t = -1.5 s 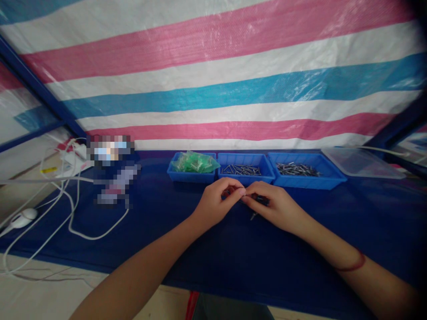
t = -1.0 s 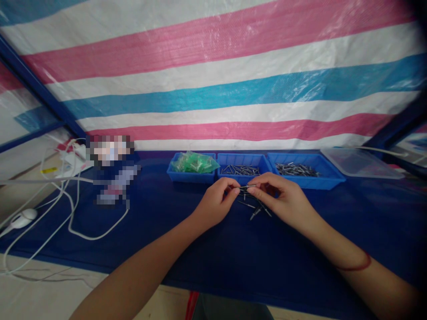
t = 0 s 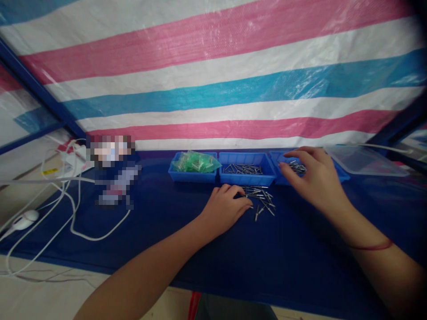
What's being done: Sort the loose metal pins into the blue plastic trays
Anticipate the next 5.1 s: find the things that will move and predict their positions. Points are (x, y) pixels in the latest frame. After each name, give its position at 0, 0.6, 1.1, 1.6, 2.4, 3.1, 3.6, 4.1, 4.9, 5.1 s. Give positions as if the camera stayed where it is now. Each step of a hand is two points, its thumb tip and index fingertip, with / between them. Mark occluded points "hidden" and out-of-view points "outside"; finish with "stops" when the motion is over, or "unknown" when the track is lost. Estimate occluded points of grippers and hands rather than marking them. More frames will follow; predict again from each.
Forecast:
metal pin: hidden (246, 190) (248, 189) (248, 192) (280, 156) hidden hidden hidden hidden hidden
left hand: (250, 209)/(252, 207) (246, 191)/(247, 190) (249, 195)/(250, 195) (253, 201)/(252, 199) (245, 200)/(244, 194) (239, 197)/(238, 197) (241, 186)/(244, 187) (248, 191)/(247, 188) (244, 188)/(245, 185) (243, 187)/(244, 184)
right hand: (283, 165)/(283, 156) (249, 198)/(246, 195) (252, 189)/(252, 192) (251, 195)/(249, 195) (287, 162)/(285, 166) (277, 170)/(274, 169) (242, 202)/(238, 200) (244, 199)/(245, 205) (251, 190)/(250, 189) (252, 189)/(251, 187)

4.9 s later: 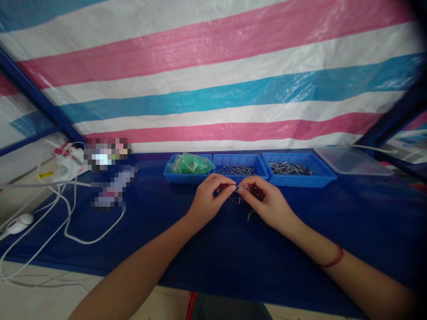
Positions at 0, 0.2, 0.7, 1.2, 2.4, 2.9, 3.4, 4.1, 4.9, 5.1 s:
metal pin: (239, 188) (240, 187) (252, 177) hidden hidden hidden hidden hidden hidden hidden
left hand: (234, 188)/(235, 186) (234, 188)/(234, 185) (241, 198)/(242, 195) (245, 214)/(245, 206) (237, 190)/(235, 180) (234, 187)/(235, 186) (241, 197)/(243, 198) (239, 208)/(243, 206) (235, 194)/(238, 193) (236, 192)/(239, 191)
right hand: (240, 191)/(240, 190) (241, 190)/(241, 188) (252, 180)/(252, 183) unknown

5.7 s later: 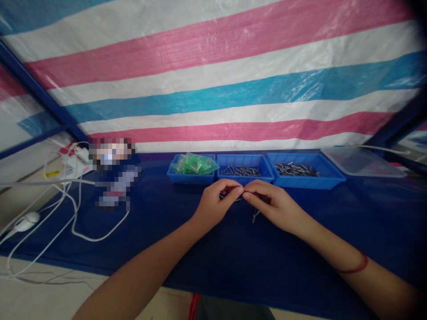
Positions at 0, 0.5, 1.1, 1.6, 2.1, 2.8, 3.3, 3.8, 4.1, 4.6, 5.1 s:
metal pin: hidden hidden hidden (246, 189) (246, 190) (241, 191) (285, 157) hidden hidden hidden hidden
pile of loose metal pins: (254, 203) (254, 203) (254, 203) (254, 203) (254, 203) (254, 203) (254, 203) (254, 203) (251, 193) (246, 194) (242, 198)
left hand: (241, 190)/(243, 189) (241, 191)/(242, 188) (244, 207)/(243, 199) (241, 194)/(243, 193) (246, 197)/(245, 193) (243, 195)/(241, 192) (251, 213)/(250, 201) (252, 216)/(253, 210) (231, 205)/(228, 189) (232, 201)/(233, 189) (230, 196)/(233, 195)
right hand: (245, 196)/(240, 199) (250, 190)/(248, 188) (297, 157)/(298, 152) (258, 188)/(254, 185) (249, 191)/(246, 191) (252, 195)/(246, 196) (290, 161)/(290, 164) (263, 189)/(261, 193) (260, 202)/(258, 191) (254, 202)/(251, 192) (252, 202)/(247, 199)

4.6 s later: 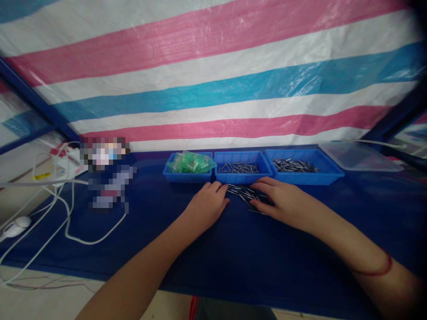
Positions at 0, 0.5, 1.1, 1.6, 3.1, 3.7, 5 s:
pile of loose metal pins: (244, 194) (239, 198) (243, 206) stops
metal pin: hidden (248, 229) (248, 229) (248, 229) (250, 226) (238, 193) hidden
left hand: (229, 200)/(230, 188) (228, 195)/(230, 194) (238, 193)/(238, 193) (242, 196)/(243, 193) (253, 227)/(252, 223) (241, 195)/(239, 189) (244, 212)/(244, 201)
right hand: (252, 201)/(248, 191) (250, 201)/(244, 198) (244, 193)/(242, 193) (245, 193)/(244, 194) (260, 182)/(261, 188) (243, 194)/(243, 204) (294, 156)/(294, 158)

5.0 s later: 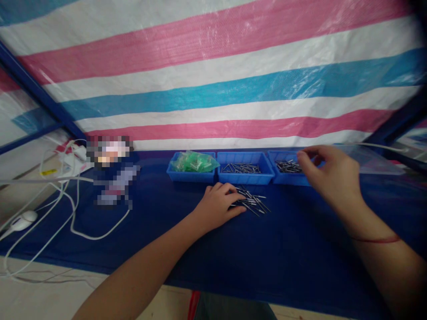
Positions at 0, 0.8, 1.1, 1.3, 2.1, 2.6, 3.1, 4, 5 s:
metal pin: hidden (244, 185) (243, 185) (247, 185) (242, 185) (297, 148) hidden hidden hidden
metal pin: hidden hidden hidden hidden hidden hidden hidden (246, 188) (261, 163)
left hand: (247, 210)/(247, 200) (242, 187)/(246, 188) (240, 186)/(243, 185) (247, 193)/(247, 188) (243, 189)/(244, 187) (252, 212)/(253, 197) (244, 202)/(245, 203) (247, 195)/(249, 193) (250, 201)/(250, 189)
right hand: (298, 156)/(297, 159) (246, 197)/(240, 190) (248, 189)/(245, 189) (250, 188)/(249, 188) (249, 190)/(247, 190) (298, 153)/(297, 153) (272, 168)/(273, 159) (248, 190)/(245, 189) (271, 171)/(267, 174)

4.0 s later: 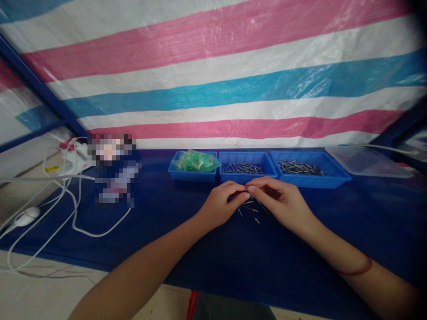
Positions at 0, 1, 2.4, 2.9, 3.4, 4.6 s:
metal pin: (248, 188) (264, 163) hidden hidden hidden hidden
left hand: (249, 195)/(251, 194) (252, 202)/(252, 189) (246, 190)/(241, 191) (244, 189)/(245, 188) (243, 189)/(243, 186) (241, 194)/(243, 193)
right hand: (250, 190)/(247, 189) (274, 172)/(270, 174) (250, 193)/(245, 193) (248, 194)/(242, 193) (251, 189)/(250, 189) (250, 194)/(243, 189)

